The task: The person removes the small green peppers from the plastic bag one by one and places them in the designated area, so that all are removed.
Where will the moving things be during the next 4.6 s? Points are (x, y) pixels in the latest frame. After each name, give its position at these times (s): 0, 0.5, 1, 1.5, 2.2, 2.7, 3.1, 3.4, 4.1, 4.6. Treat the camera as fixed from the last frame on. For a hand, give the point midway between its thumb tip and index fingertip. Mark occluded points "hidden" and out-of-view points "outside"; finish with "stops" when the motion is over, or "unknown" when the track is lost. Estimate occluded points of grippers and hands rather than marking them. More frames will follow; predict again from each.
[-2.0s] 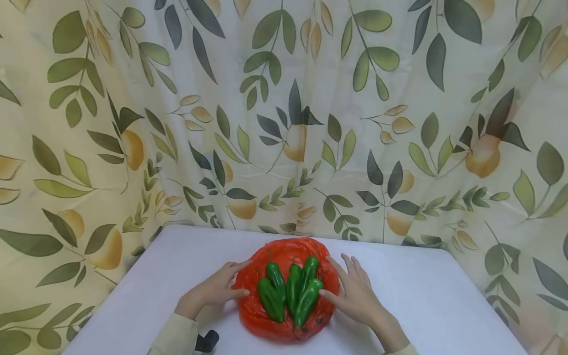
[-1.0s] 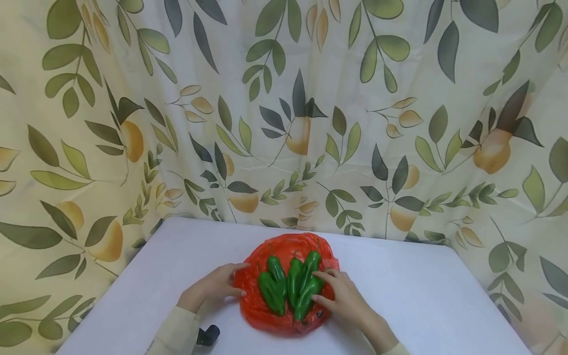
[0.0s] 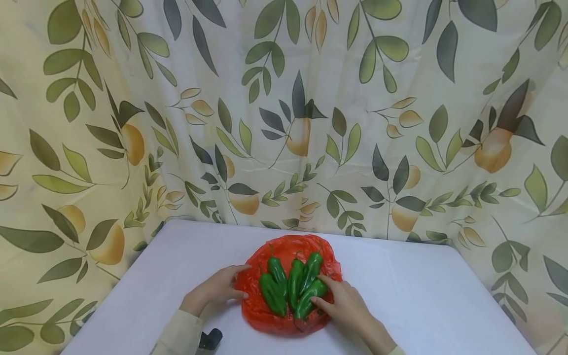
small green pepper: (310, 299) (306, 298) (306, 298) (345, 270) (362, 271) (366, 272) (373, 265) (372, 265) (364, 277) (362, 282)
right hand: (323, 288) (319, 285) (319, 282) (357, 253) (367, 250) (371, 255) (380, 248) (380, 250) (369, 263) (366, 269)

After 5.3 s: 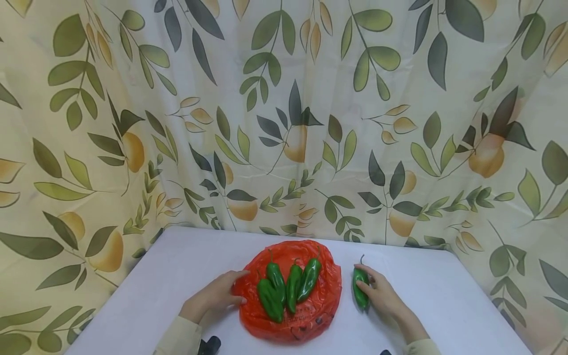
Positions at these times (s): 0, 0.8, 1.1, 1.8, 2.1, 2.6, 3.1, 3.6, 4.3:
small green pepper: (311, 279) (311, 279) (311, 279) (311, 279) (309, 280) (310, 282) (319, 278) (332, 272) (365, 264)
right hand: (365, 273) (367, 267) (359, 265) (325, 272) (319, 276) (315, 284) (325, 278) (339, 266) (371, 257)

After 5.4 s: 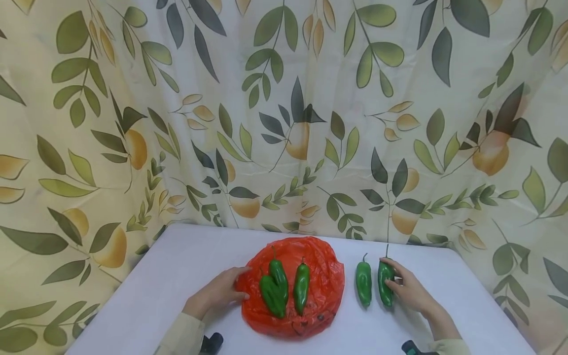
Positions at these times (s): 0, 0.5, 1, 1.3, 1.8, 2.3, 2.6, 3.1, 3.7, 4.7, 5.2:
right hand: (392, 270) (392, 274) (392, 275) (392, 274) (392, 265) (371, 263) (354, 268) (331, 272) (307, 279) (306, 289) (312, 286)

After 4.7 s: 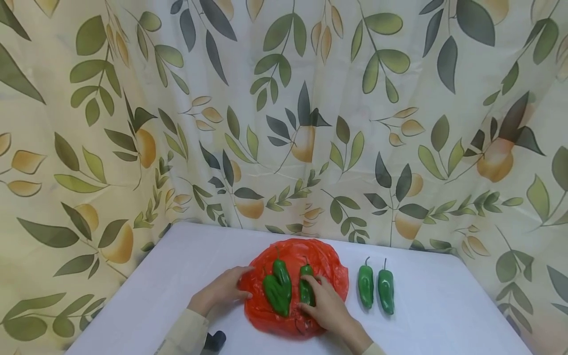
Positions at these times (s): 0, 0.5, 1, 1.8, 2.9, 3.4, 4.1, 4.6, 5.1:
small green pepper: (306, 287) (308, 284) (312, 275) (321, 268) (368, 268) (387, 270) (402, 277) (409, 284) (408, 293)
right hand: (308, 289) (314, 287) (320, 275) (325, 265) (374, 262) (394, 263) (411, 267) (418, 272) (417, 280)

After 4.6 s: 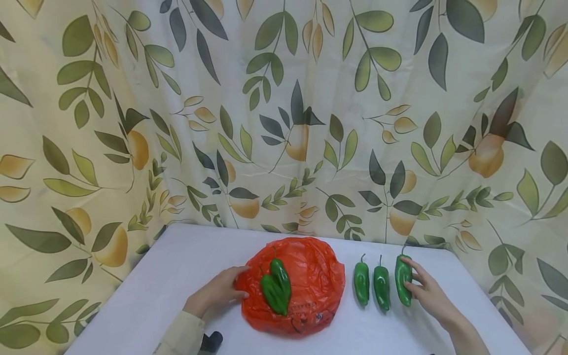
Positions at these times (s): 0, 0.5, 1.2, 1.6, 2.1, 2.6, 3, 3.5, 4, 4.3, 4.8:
small green pepper: (404, 280) (403, 289) stops
right hand: (412, 268) (412, 276) (411, 279) (410, 280) (411, 280) (414, 274) (412, 268) (406, 266) (382, 266) (358, 263) (320, 269)

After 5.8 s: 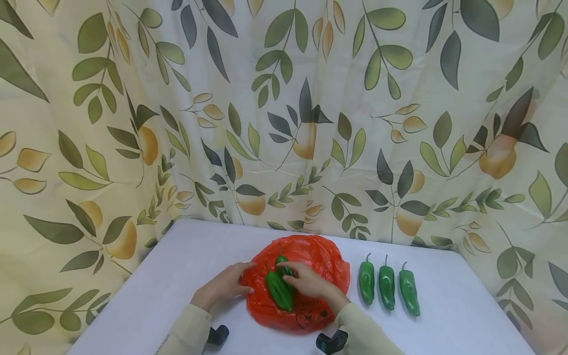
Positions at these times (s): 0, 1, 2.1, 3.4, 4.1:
small green pepper: (285, 271) (299, 268) (322, 267) (359, 272) (391, 264)
right hand: (288, 271) (303, 264) (328, 263) (366, 268) (399, 260)

